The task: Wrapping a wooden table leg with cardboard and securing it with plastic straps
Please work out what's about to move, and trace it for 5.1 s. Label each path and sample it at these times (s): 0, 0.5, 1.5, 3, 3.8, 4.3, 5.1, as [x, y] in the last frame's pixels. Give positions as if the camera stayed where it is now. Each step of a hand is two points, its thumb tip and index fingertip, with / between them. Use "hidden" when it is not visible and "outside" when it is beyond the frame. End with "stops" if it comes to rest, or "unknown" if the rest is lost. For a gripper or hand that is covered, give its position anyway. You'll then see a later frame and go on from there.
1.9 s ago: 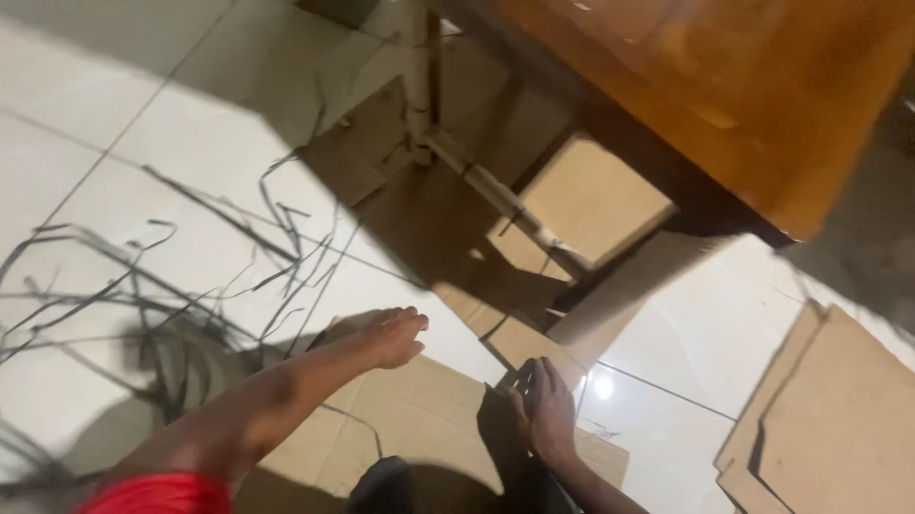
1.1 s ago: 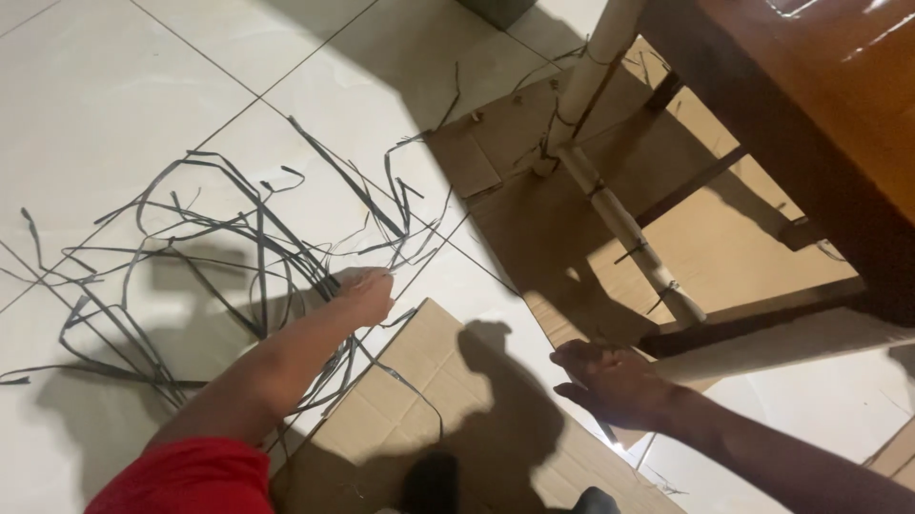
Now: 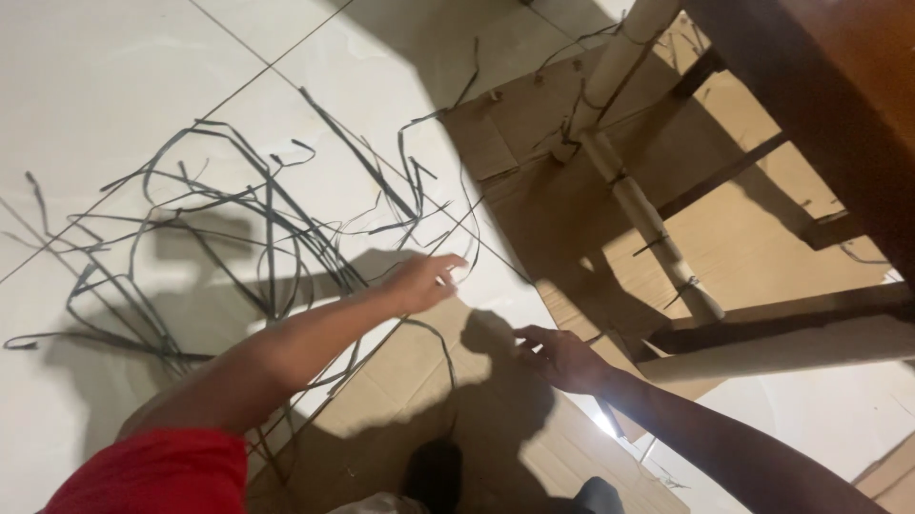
tangle of black plastic straps: [222, 257] [222, 257] [234, 304] [252, 302] [258, 294] [258, 301] [267, 300]
left hand: [453, 288]/[468, 267] [371, 294]/[338, 272] [422, 251]/[427, 260] [419, 298]/[411, 290] [291, 312]/[254, 303] [317, 317]/[311, 318] [503, 400]/[509, 393]
right hand: [523, 353]/[516, 336] [522, 381]/[514, 362] [526, 382]/[525, 373] [530, 372]/[530, 365] [539, 373]/[535, 367] [534, 374]/[532, 364] [474, 364]/[464, 355]

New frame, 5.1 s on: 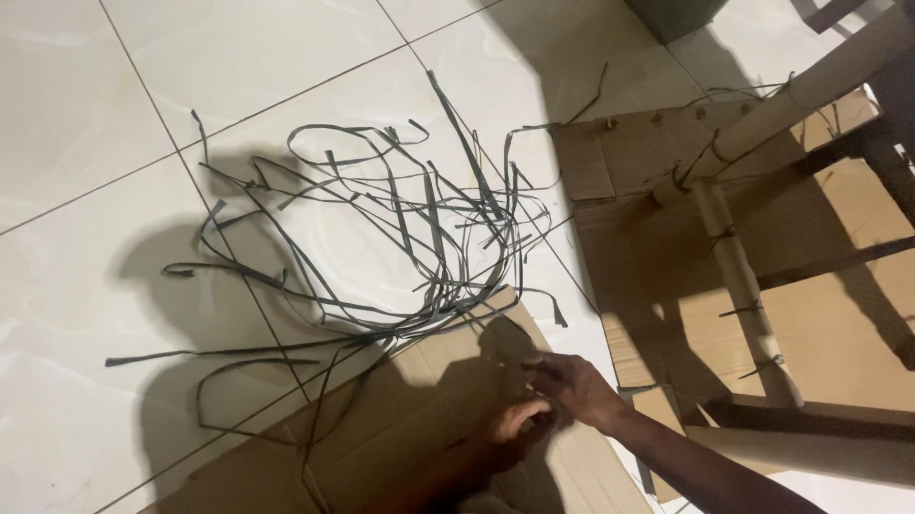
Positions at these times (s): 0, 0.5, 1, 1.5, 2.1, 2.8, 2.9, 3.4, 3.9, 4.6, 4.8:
tangle of black plastic straps: [357, 257] [357, 257] [342, 249] [301, 244] stops
wide straight black strap: [462, 138] [462, 138] [462, 138] [462, 138] [462, 138] [484, 168] [482, 170] [468, 178] stops
short thin black strap: [509, 166] [509, 166] [509, 166] [509, 166] [509, 166] [508, 210] [507, 211] [564, 271] [585, 334] [653, 316] [658, 328]
left hand: [550, 426]/[558, 421] [527, 381]/[527, 356] [468, 289]/[450, 252] [435, 259]/[426, 256] [495, 245]/[488, 233] [487, 244]/[480, 233] [480, 248]/[477, 234] [533, 311]/[530, 312] [538, 349]/[537, 346] [470, 333]/[477, 323] [483, 331]/[497, 299]
right hand: [536, 381]/[524, 369] [550, 395]/[544, 379] [561, 396]/[554, 387] [559, 400]/[554, 387] [561, 407]/[553, 400] [562, 412]/[556, 406] [561, 412]/[556, 407] [558, 324]/[560, 318] [585, 302]/[568, 322] [670, 286]/[653, 297] [642, 301]/[630, 318]

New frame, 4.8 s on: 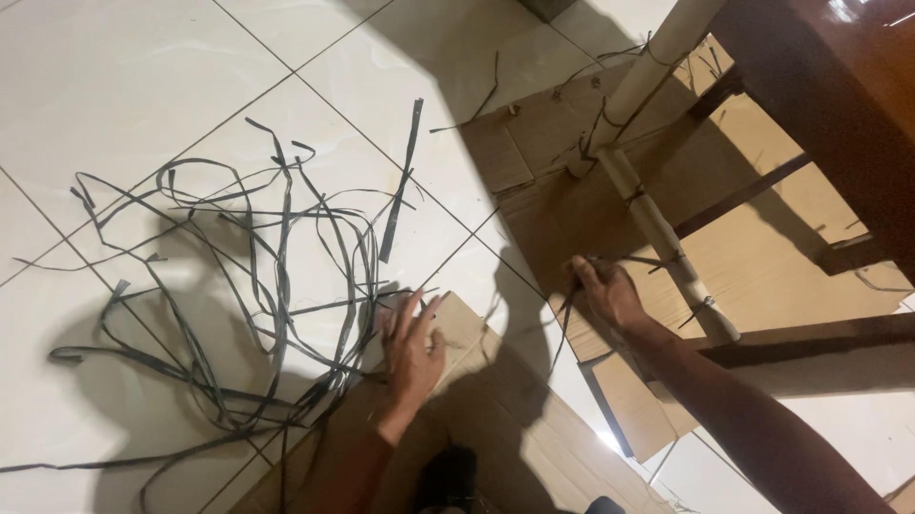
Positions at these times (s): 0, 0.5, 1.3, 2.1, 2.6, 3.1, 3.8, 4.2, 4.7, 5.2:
short thin black strap: [579, 286] [583, 329] [754, 384] [795, 377] [835, 386] outside outside outside outside hidden
folded cardboard sleeve: [808, 371] [808, 371] [808, 371] [808, 371] [808, 371] [761, 357] [776, 336] [789, 337] [776, 339] [783, 344]
left hand: [434, 329]/[438, 295] [510, 398]/[512, 357] [623, 367]/[688, 364] [670, 368]/[672, 360] [702, 358]/[699, 345] [767, 354]/[755, 339] [803, 327]/[799, 309] [814, 329]/[824, 308] [821, 310]/[850, 274] [865, 298]/[841, 292]
right hand: [572, 261]/[569, 280] [566, 309]/[567, 318] [666, 370]/[660, 367] [683, 393]/[677, 402] [689, 407]/[682, 408] [810, 368]/[825, 341] [823, 342]/[844, 343] [822, 329]/[863, 317] [820, 346]/[846, 322] [830, 347]/[868, 318]

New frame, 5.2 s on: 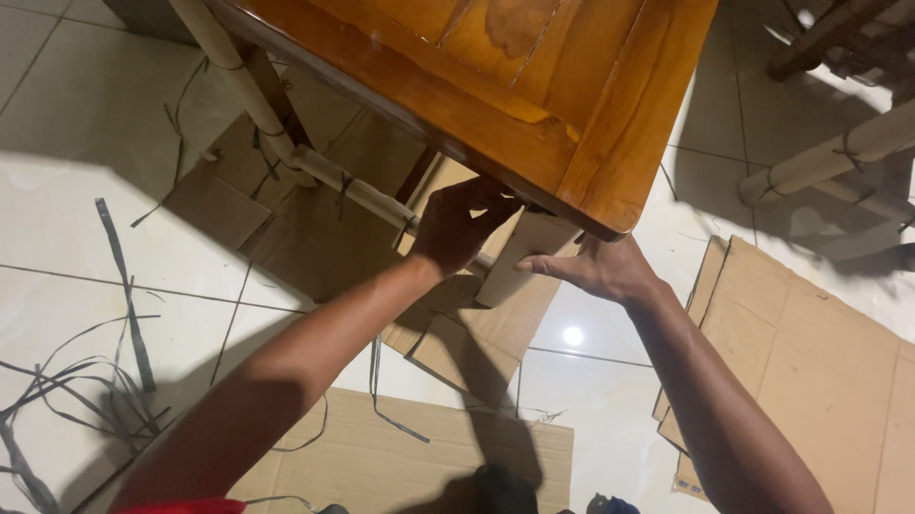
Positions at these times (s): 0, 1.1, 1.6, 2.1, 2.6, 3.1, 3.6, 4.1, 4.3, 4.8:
short thin black strap: hidden [528, 257] [520, 259] [528, 266] [530, 279] [526, 283] [512, 264] [512, 256] [513, 254] [524, 266]
left hand: [521, 202]/[513, 201] [517, 264]/[515, 267] [511, 265]/[512, 275] [514, 265]/[516, 279] [531, 261]/[525, 271] [544, 279]/[539, 268] [511, 290]/[508, 278] [516, 286]/[514, 277] stops
right hand: [517, 263]/[540, 213] [521, 256]/[564, 259] [529, 261]/[559, 256] [528, 266]/[547, 255] [538, 284]/[530, 284] [518, 300]/[516, 306] [524, 263]/[531, 261] [521, 265]/[521, 269] [524, 263]/[525, 273] [535, 278]/[537, 275]

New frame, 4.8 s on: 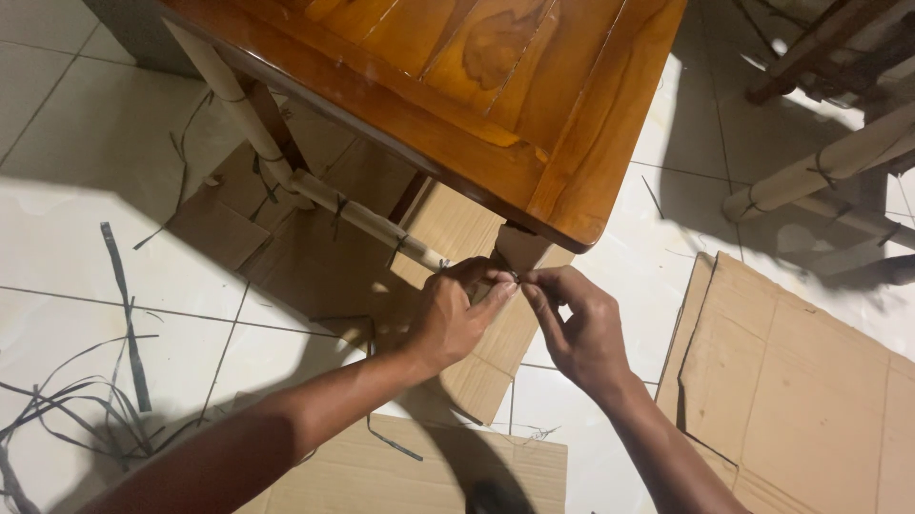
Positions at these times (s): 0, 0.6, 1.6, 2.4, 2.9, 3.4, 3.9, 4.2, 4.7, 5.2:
left hand: [509, 293]/[504, 292] [511, 283]/[500, 290] [514, 280]/[505, 284] [511, 294]/[503, 294] [508, 288]/[510, 291] [530, 298]/[527, 298] [513, 294]/[509, 293] [538, 303]/[522, 289] [527, 295]/[521, 294] [527, 304]/[524, 306]
right hand: [524, 288]/[526, 285] [524, 282]/[524, 282] [530, 286]/[520, 282] [535, 294]/[532, 286] [553, 273]/[561, 274] [547, 263]/[555, 271] [551, 283]/[561, 280] [550, 284]/[555, 274] [545, 286]/[548, 282] [539, 286]/[540, 289]

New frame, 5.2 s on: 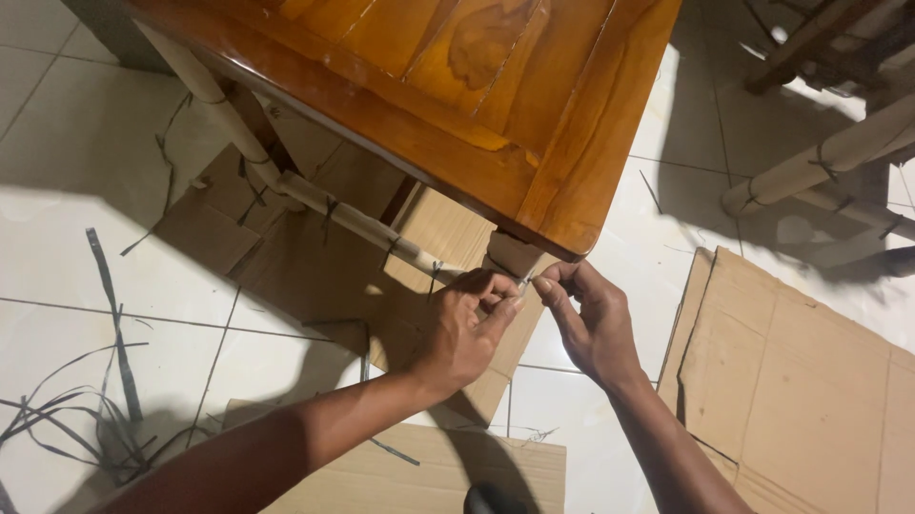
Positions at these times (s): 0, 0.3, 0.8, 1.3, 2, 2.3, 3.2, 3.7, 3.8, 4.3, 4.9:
left hand: [523, 300]/[520, 302] [507, 301]/[505, 299] [507, 284]/[479, 321] [493, 280]/[479, 308] [504, 280]/[475, 298] [492, 292]/[491, 295] [498, 298]/[500, 297] [508, 296]/[504, 290] [497, 294]/[487, 295] [510, 274]/[509, 279] [511, 270]/[512, 273]
right hand: [535, 282]/[535, 286] [532, 286]/[530, 294] [551, 266]/[547, 271] [550, 265]/[543, 271] [537, 284]/[539, 280] [529, 287]/[522, 288] [522, 290]/[518, 280] [524, 287]/[523, 285] [526, 288]/[525, 285] stops

